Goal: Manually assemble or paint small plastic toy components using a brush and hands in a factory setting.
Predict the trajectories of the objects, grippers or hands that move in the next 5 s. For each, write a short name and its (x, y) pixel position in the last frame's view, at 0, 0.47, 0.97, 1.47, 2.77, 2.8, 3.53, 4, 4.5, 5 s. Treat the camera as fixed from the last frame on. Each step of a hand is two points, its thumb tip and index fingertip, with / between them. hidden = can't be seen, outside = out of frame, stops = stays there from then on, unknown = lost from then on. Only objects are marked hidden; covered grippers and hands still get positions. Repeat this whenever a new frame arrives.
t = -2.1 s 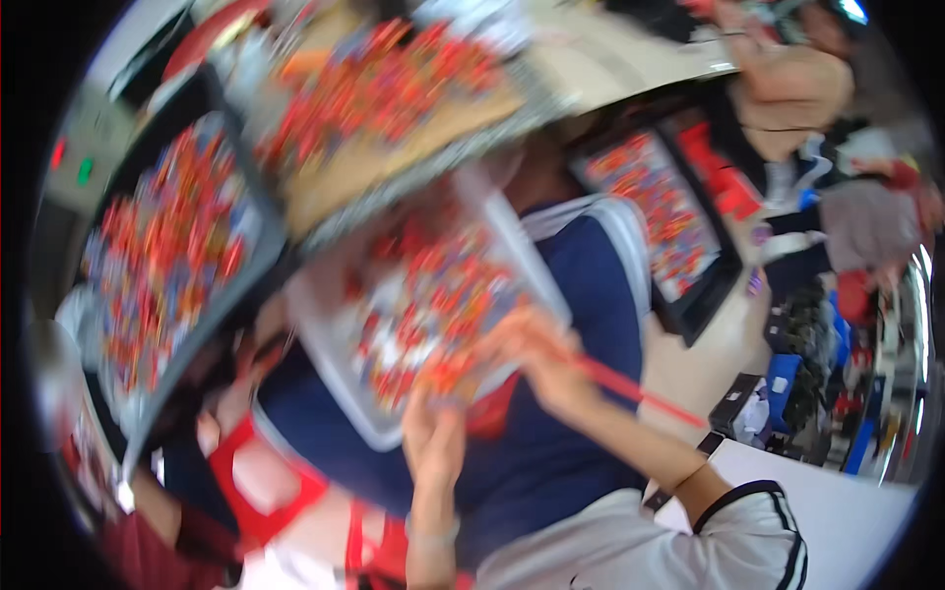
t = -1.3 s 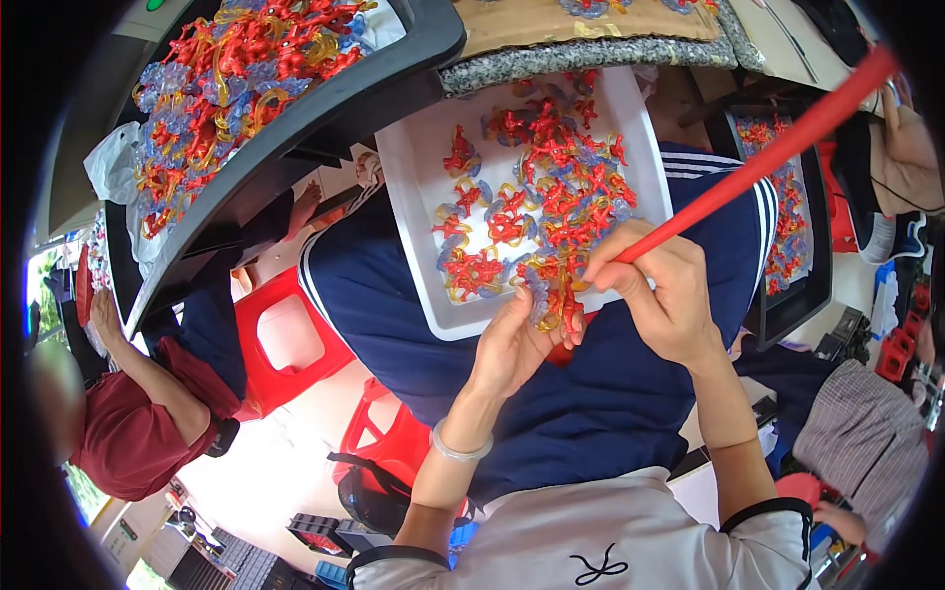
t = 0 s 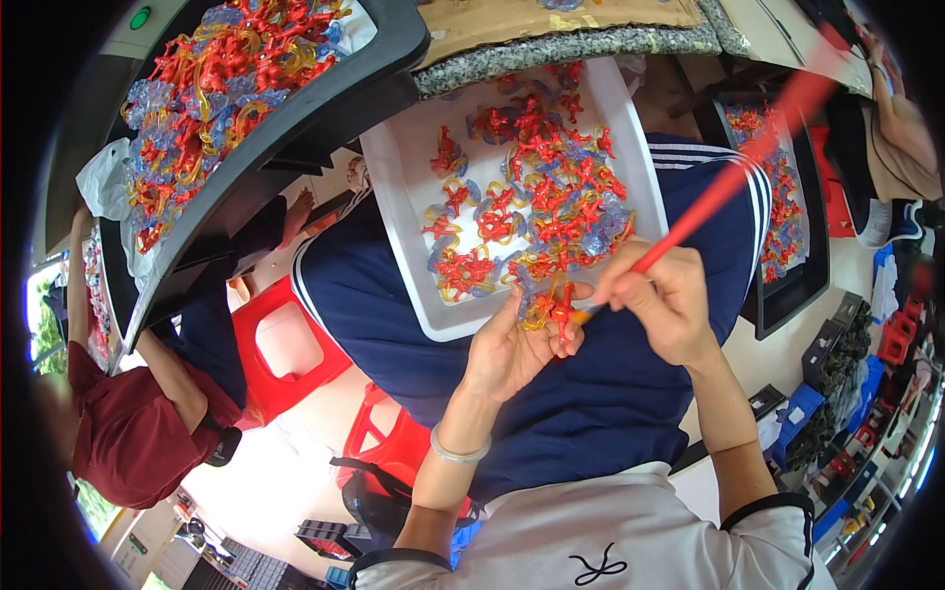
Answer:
red-handled paintbrush: (682, 232) (676, 222) (725, 259) (688, 298) (625, 258) (628, 250) (695, 253) (672, 260) (625, 301) (638, 293)
red toy figure on amber and blue base: (549, 304) (547, 292) (554, 283) (541, 292) (474, 284) (479, 280) (519, 275) (520, 273) (533, 282) (544, 280)
left hand: (506, 279)/(575, 281) (507, 287)/(562, 256) (578, 318)/(542, 252) (565, 309)/(536, 258) (512, 294)/(480, 240) (517, 295)/(481, 241) (558, 298)/(521, 235) (559, 301)/(513, 232) (499, 266)/(517, 264) (504, 263)/(519, 279)
right hand: (609, 283)/(602, 290) (630, 273)/(615, 294) (675, 257)/(643, 254) (596, 306)/(592, 296) (551, 305)/(547, 298) (549, 308)/(544, 300) (607, 269)/(594, 263) (596, 247)/(591, 231) (556, 274)/(559, 265) (569, 268)/(574, 255)

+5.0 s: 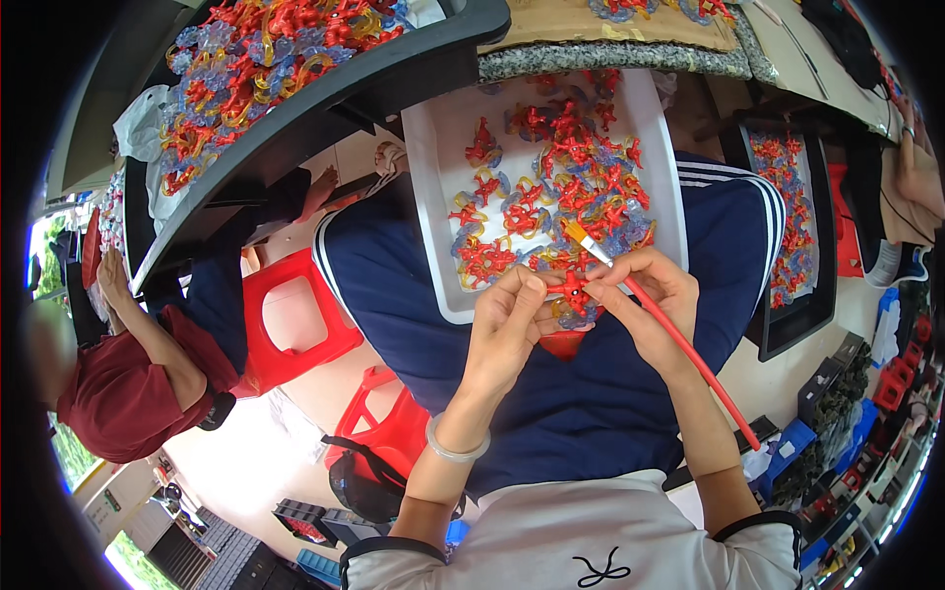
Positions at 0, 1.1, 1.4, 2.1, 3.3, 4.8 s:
red-handled paintbrush: (661, 320) (726, 537) outside outside outside outside
left hand: (533, 277)/(546, 294) (606, 203)/(603, 156) (634, 126)/(636, 101) (585, 117)/(590, 94) (455, 150)/(473, 127) (400, 139)/(408, 140)
right hand: (597, 289)/(603, 277) (735, 492)/(732, 486) outside outside outside outside

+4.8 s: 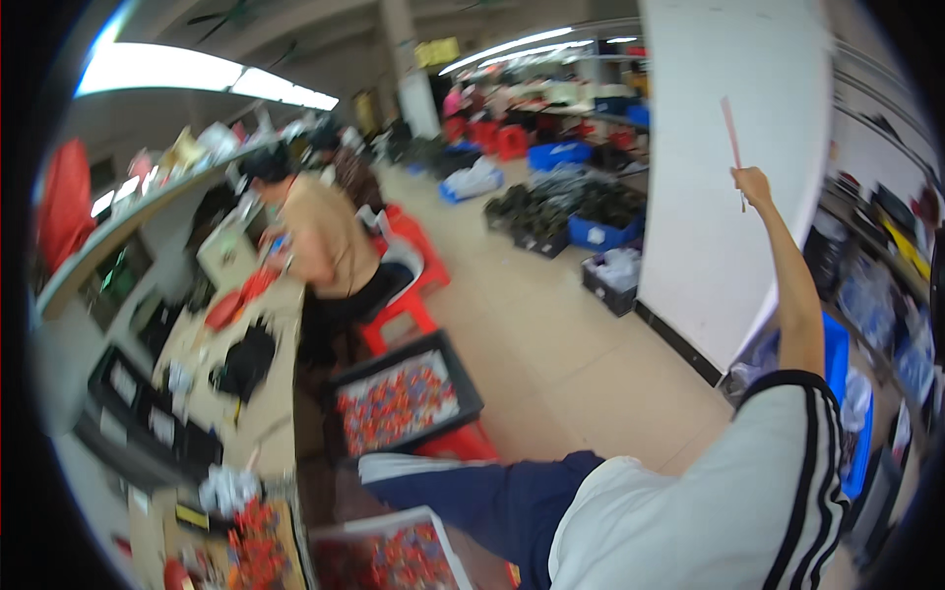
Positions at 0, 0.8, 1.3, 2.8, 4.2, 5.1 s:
red-handled paintbrush: (735, 153) (446, 481) hidden (449, 478) (424, 474) (424, 530)
left hand: outside (422, 555)/(396, 561) (432, 557)/(405, 568) outside outside (427, 562)/(406, 567)
right hand: (732, 172)/(737, 183) (429, 492)/(419, 492) unknown

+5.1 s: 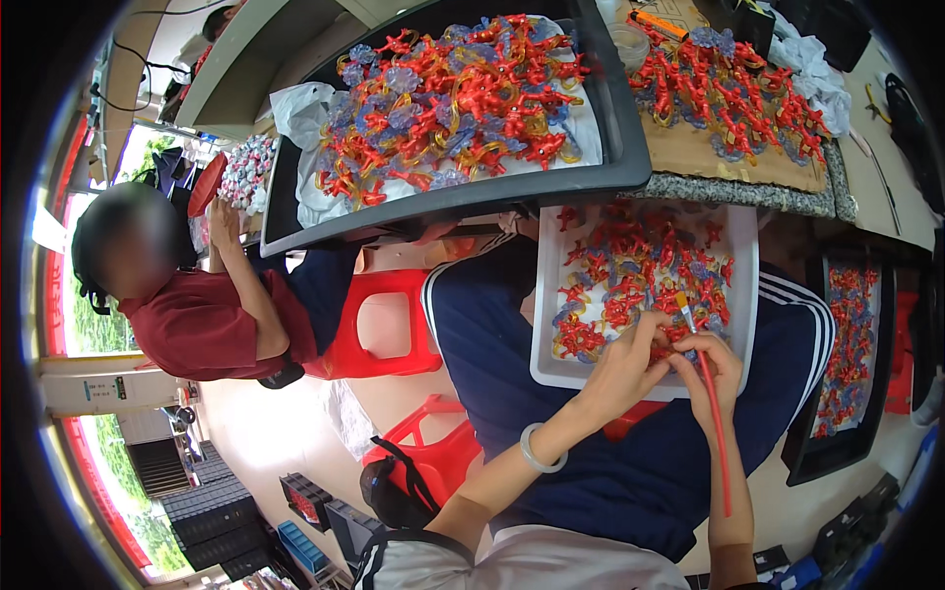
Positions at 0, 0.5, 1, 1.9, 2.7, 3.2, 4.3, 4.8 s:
red-handled paintbrush: (712, 395) (711, 439) (747, 434) (748, 457) (757, 445) (740, 440) (757, 446) (758, 441)
red toy figure on amber and blue base: (667, 342) (666, 369) (661, 373) (665, 381) (657, 399) (667, 402) (656, 403) (652, 406)
left hand: (665, 359)/(668, 327) (669, 406)/(651, 333) (662, 404)/(647, 347) (667, 410)/(654, 354) (667, 429)/(675, 372) (675, 433)/(682, 369) (650, 412)/(672, 375) (653, 415)/(673, 383)
right hand: (674, 356)/(682, 342) (689, 372)/(697, 365) (714, 400)/(713, 374) (700, 412)/(699, 408) (707, 405)/(707, 405) (713, 396)/(708, 387) (689, 418)/(691, 414) (682, 422)/(683, 419)

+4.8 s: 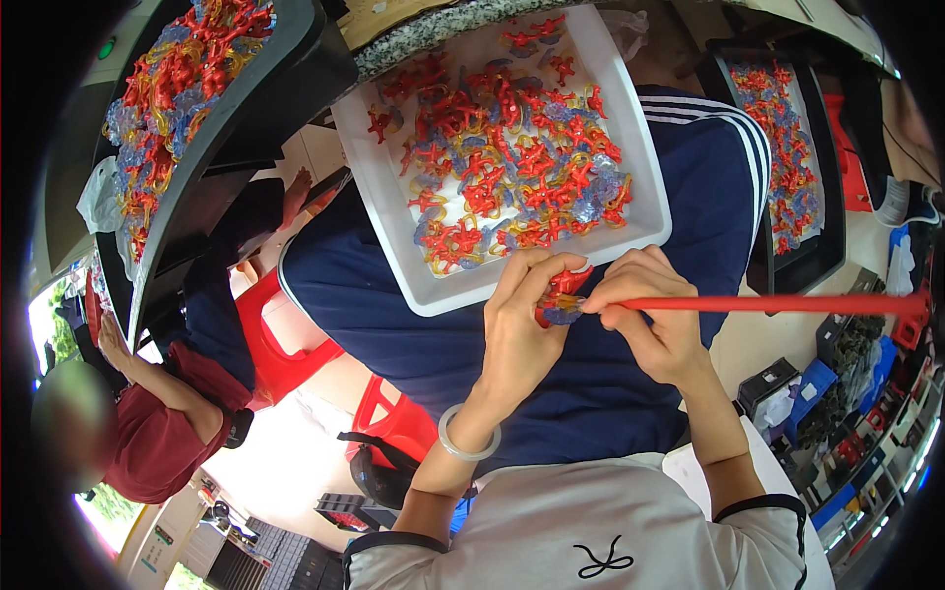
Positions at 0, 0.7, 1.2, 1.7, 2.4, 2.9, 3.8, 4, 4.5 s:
red-handled paintbrush: (716, 304) (718, 270) (732, 296) (735, 284) (732, 262) (731, 263) (708, 302) (754, 248) (769, 225)
red toy figure on amber and blue base: (561, 296) (567, 293) (576, 288) (575, 287) (582, 289) (575, 288) (558, 290) (452, 305) hidden
left hand: (569, 304)/(574, 262) (582, 320)/(581, 256) (591, 317)/(578, 243) (585, 313)/(577, 244) (585, 320)/(573, 239) (586, 322)/(571, 244) (574, 312)/(543, 245) (467, 329)/(403, 300) (330, 225)/(295, 205)
right hand: (601, 311)/(602, 306) (613, 293)/(613, 292) (618, 302)/(623, 294) (635, 289)/(632, 281) (644, 278)/(631, 282) (664, 269)/(642, 277) (600, 295)/(597, 297) (692, 255)/(671, 266) (725, 220)/(707, 224)

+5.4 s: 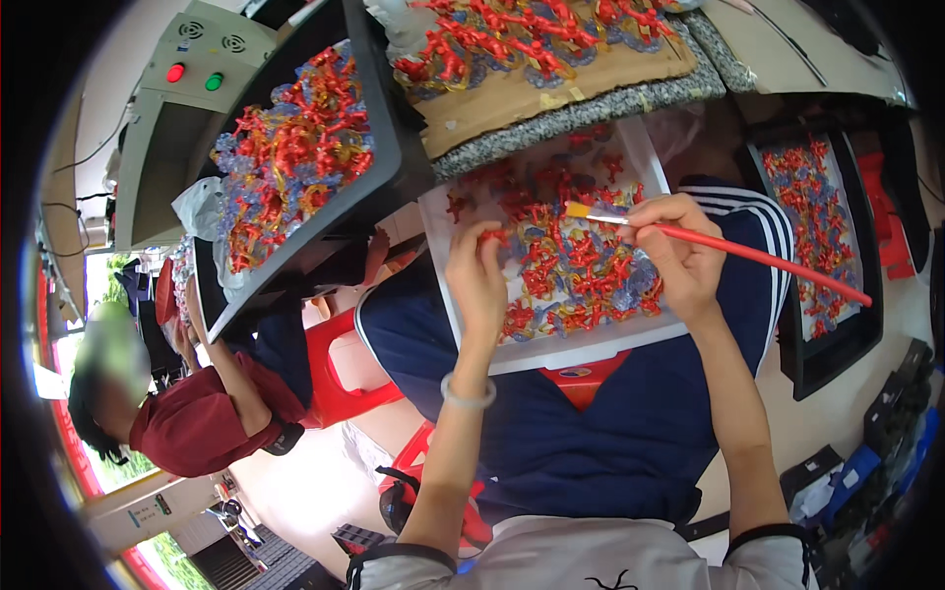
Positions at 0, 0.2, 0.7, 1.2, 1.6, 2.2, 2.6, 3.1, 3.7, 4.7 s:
red-handled paintbrush: (716, 243) (650, 329) (684, 363) (697, 400) (711, 378) (699, 347) (700, 358) (707, 370) (771, 304) (650, 10)
red toy figure on amber and blue base: (496, 240) (557, 316) (582, 340) (586, 346) (592, 351) (585, 361) (594, 362) (595, 368) (579, 359) (511, 320)
left hand: (493, 235)/(494, 224) (544, 304)/(540, 282) (604, 363)/(574, 306) (602, 370)/(578, 317) (606, 377)/(589, 318) (609, 380)/(600, 314) (604, 377)/(595, 327) (598, 380)/(596, 340) (589, 371)/(583, 327) (542, 352)/(502, 295)
right hand: (638, 237)/(632, 220) (595, 307)/(588, 291) (643, 333)/(643, 309) (621, 367)/(618, 359) (625, 362)/(624, 360) (624, 360)/(620, 354) (621, 362)/(620, 361) (611, 370)/(617, 370) (654, 323)/(653, 324) (580, 35)/(562, 48)

